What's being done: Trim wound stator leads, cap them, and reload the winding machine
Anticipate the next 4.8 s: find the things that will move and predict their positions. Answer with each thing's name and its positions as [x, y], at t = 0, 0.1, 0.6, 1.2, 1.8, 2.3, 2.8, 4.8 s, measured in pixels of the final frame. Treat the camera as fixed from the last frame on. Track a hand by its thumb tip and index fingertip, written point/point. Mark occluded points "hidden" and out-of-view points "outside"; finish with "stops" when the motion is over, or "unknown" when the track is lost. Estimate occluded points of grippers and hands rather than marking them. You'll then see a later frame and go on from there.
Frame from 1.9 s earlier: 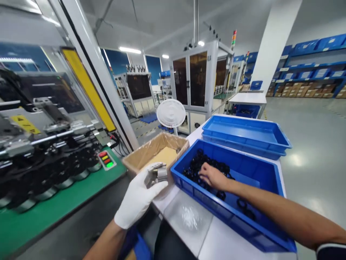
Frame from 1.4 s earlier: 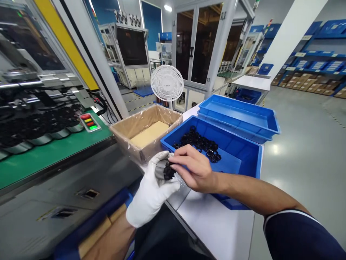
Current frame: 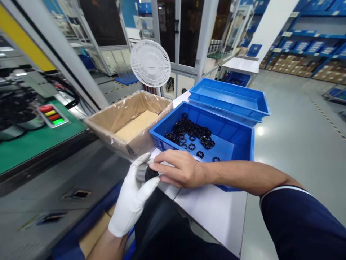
steel stator core: [142, 173] [142, 174] [145, 175] [165, 166] [140, 175] [150, 176] [143, 177] hidden
black plastic end cap: [151, 174] [151, 174] [151, 175] [142, 179] [133, 182] [143, 177] hidden hidden
black plastic end cap: hidden hidden hidden hidden [173, 131] [157, 174] [151, 175] hidden
left hand: [156, 174]/[148, 155] [158, 174]/[148, 156] [157, 175]/[155, 157] [169, 169]/[166, 155] [157, 180]/[138, 161] [171, 178]/[154, 157] [165, 180]/[149, 155] [139, 109]/[135, 115]
right hand: [157, 184]/[151, 168] [158, 184]/[152, 169] [159, 182]/[150, 172] [181, 130]/[183, 126] [178, 133]/[175, 132] [164, 168]/[155, 167] [163, 181]/[150, 172] [180, 151]/[181, 153]

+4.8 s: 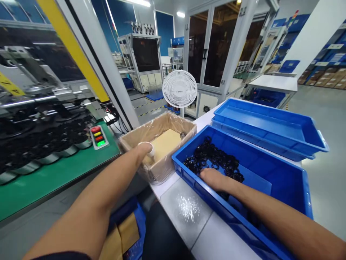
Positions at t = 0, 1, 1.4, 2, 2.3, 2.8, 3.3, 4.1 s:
steel stator core: hidden hidden hidden [170, 201] [175, 205] [177, 205] [174, 208] [174, 207]
black plastic end cap: hidden hidden hidden [188, 209] [187, 212] [186, 210] [184, 213] [181, 213]
right hand: [203, 182]/[203, 185] [208, 178]/[207, 176] [201, 167]/[200, 168] [195, 202]/[191, 202] [194, 208]/[189, 208] [195, 214]/[185, 207] [190, 230]/[185, 209] [185, 240]/[181, 208]

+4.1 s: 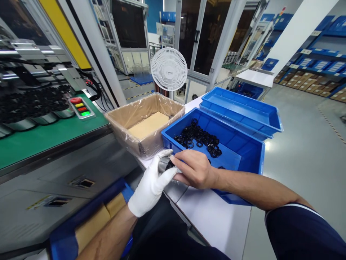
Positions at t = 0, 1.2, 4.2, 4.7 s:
steel stator core: [163, 165] [156, 159] hidden hidden
left hand: [175, 167]/[170, 152] [167, 168]/[160, 152] unknown
right hand: [172, 181]/[170, 162] [179, 146]/[175, 142] [191, 151]/[191, 148] [191, 152]/[190, 151]

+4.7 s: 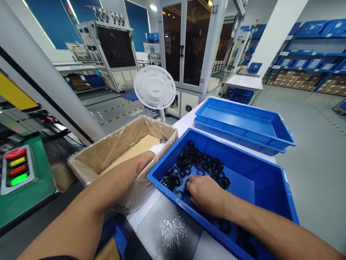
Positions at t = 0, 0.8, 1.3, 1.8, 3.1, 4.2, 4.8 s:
steel stator core: hidden [156, 118] [153, 247] outside [171, 229] outside outside
black plastic end cap: hidden hidden outside outside [162, 234] outside hidden
right hand: [193, 196]/[192, 192] [180, 180]/[182, 169] outside/[166, 259] outside [188, 179]/[191, 174] outside outside

